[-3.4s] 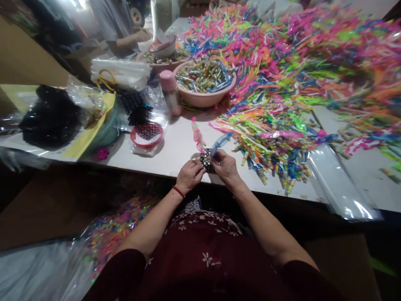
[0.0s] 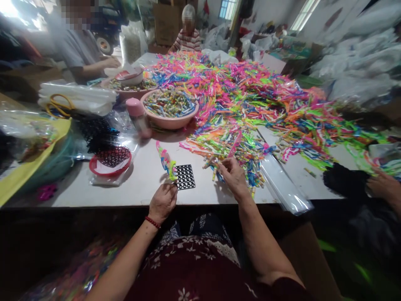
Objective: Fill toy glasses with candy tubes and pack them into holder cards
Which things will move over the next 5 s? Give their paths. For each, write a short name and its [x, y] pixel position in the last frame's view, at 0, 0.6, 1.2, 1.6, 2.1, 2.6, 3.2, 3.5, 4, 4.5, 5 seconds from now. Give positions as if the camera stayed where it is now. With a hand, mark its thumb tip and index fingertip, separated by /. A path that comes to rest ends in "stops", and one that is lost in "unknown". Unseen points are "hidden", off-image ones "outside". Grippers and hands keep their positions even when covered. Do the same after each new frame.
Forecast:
pink-tasseled candy tube: [231, 152] [180, 175] [171, 176] [177, 171] [172, 170] [176, 181] stops
orange-tasseled candy tube: hidden hidden hidden hidden hidden [215, 151] [188, 154] [180, 165] [180, 163] [180, 163] hidden
blue-tasseled candy tube: hidden hidden hidden hidden hidden hidden hidden hidden hidden [211, 146] [191, 159]
left hand: [176, 191]/[179, 188] [175, 192]/[178, 192] [176, 191]/[163, 166] [183, 191]/[179, 162] [179, 190]/[182, 175] [179, 189]/[162, 154] [174, 156]/[176, 142] [180, 155]/[181, 140] stops
right hand: [219, 163]/[221, 164] [178, 185]/[181, 183] [177, 185]/[178, 185] [177, 185]/[179, 184] [178, 188]/[175, 184] [216, 160]/[216, 158] [185, 167]/[184, 163] [183, 168]/[181, 165] [207, 164]/[209, 159] [215, 150]/[216, 151] [187, 168]/[187, 166]

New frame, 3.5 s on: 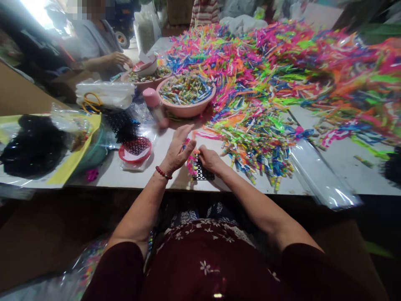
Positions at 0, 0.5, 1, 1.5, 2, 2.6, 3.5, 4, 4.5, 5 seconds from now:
blue-tasseled candy tube: hidden hidden [230, 131] [208, 146] [200, 151] [197, 156] hidden hidden hidden hidden
green-tasseled candy tube: hidden hidden hidden hidden hidden hidden [225, 142] [199, 155] [196, 158] [196, 158]
left hand: [195, 141]/[196, 126] [193, 137]/[199, 128] [193, 139]/[199, 128] [193, 140]/[198, 128] [194, 142]/[199, 129] [195, 143]/[203, 132] [191, 145]/[201, 137] stops
right hand: [200, 156]/[198, 153] [225, 151]/[227, 146] [234, 135]/[235, 136] [203, 155]/[203, 153] [200, 157]/[200, 157] [198, 159]/[197, 158] [226, 151]/[225, 151] [203, 164]/[200, 163] [211, 164]/[210, 159] [247, 158]/[243, 158]

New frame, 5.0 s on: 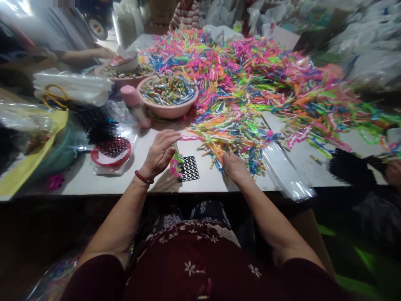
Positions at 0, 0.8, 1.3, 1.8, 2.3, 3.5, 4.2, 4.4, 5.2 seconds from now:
orange-tasseled candy tube: [217, 153] [217, 163] [189, 150] [189, 155] [183, 166] hidden hidden hidden hidden
green-tasseled candy tube: hidden hidden hidden hidden hidden [194, 148] [183, 166] stops
left hand: [174, 150]/[184, 139] [174, 151]/[183, 139] [175, 151]/[182, 139] [176, 151]/[184, 138] [180, 149]/[186, 138] [184, 162]/[184, 152] [184, 160]/[190, 147] [183, 159]/[187, 151] [180, 151]/[182, 154]
right hand: [227, 160]/[224, 160] [223, 176]/[222, 171] [187, 166]/[191, 164] [187, 167]/[184, 166] [183, 169]/[182, 167] [195, 161]/[194, 161] [186, 173]/[183, 171] [185, 171]/[182, 171] [227, 169]/[224, 166]

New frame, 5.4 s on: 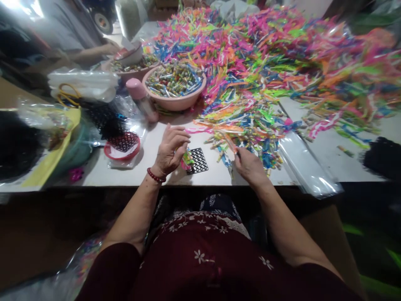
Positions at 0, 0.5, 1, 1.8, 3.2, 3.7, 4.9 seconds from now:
orange-tasseled candy tube: [231, 145] [199, 152] [190, 160] [184, 161] [184, 161] hidden hidden
blue-tasseled candy tube: hidden [223, 161] [223, 161] [227, 163] [190, 145] [191, 142] hidden
blue-tasseled candy tube: hidden hidden hidden hidden hidden [255, 118] [195, 143]
left hand: [186, 143]/[189, 146] [191, 149]/[189, 147] [191, 149]/[190, 147] [195, 152]/[191, 141] [197, 150]/[197, 125] stops
right hand: [233, 156]/[231, 152] [196, 167]/[195, 166] [195, 167]/[195, 167] [230, 171]/[230, 164] [194, 150]/[195, 148] [245, 124]/[250, 121] [200, 152]/[199, 153]

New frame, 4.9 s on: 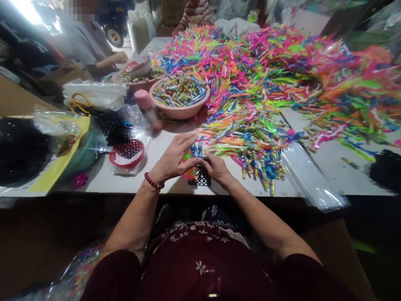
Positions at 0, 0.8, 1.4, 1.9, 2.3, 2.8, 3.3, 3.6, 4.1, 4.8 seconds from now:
green-tasseled candy tube: hidden [249, 139] [219, 150] [199, 168] [198, 166] hidden hidden hidden hidden hidden
orange-tasseled candy tube: hidden hidden hidden hidden hidden hidden [266, 141] [243, 147] [205, 164] [202, 159]
right hand: [203, 161]/[202, 162] [244, 152]/[239, 148] [218, 161]/[216, 158] [202, 167]/[200, 166] [203, 167]/[201, 165] [250, 146]/[246, 142] [264, 141]/[266, 137] [251, 157]/[255, 156] [211, 177]/[209, 173] [204, 171]/[202, 168]

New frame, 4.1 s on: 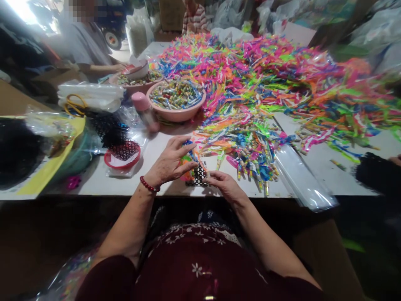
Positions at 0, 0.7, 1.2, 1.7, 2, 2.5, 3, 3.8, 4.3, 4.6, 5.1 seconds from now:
orange-tasseled candy tube: [201, 166] [198, 161] [195, 171] [195, 167] hidden hidden hidden hidden hidden hidden hidden
green-tasseled candy tube: [221, 160] [221, 160] [221, 160] [221, 160] [227, 159] [240, 159] [220, 175] [195, 169] stops
orange-tasseled candy tube: hidden hidden hidden hidden hidden hidden hidden hidden hidden [242, 154] [215, 163]
left hand: [197, 165]/[200, 145] [199, 165]/[201, 142] [199, 165]/[201, 142] [198, 165]/[205, 142] [196, 161]/[201, 147] [196, 162]/[199, 147] [197, 162]/[200, 147] [199, 165]/[202, 146] [194, 157]/[197, 147] stops
right hand: [207, 178]/[205, 174] [200, 173]/[198, 170] [198, 173]/[195, 171] [196, 171]/[195, 170] [205, 166]/[208, 162] [239, 149]/[242, 152] [219, 184]/[220, 180] [198, 176]/[195, 174] [234, 154]/[229, 151] [241, 148]/[238, 148] [209, 170]/[210, 169]

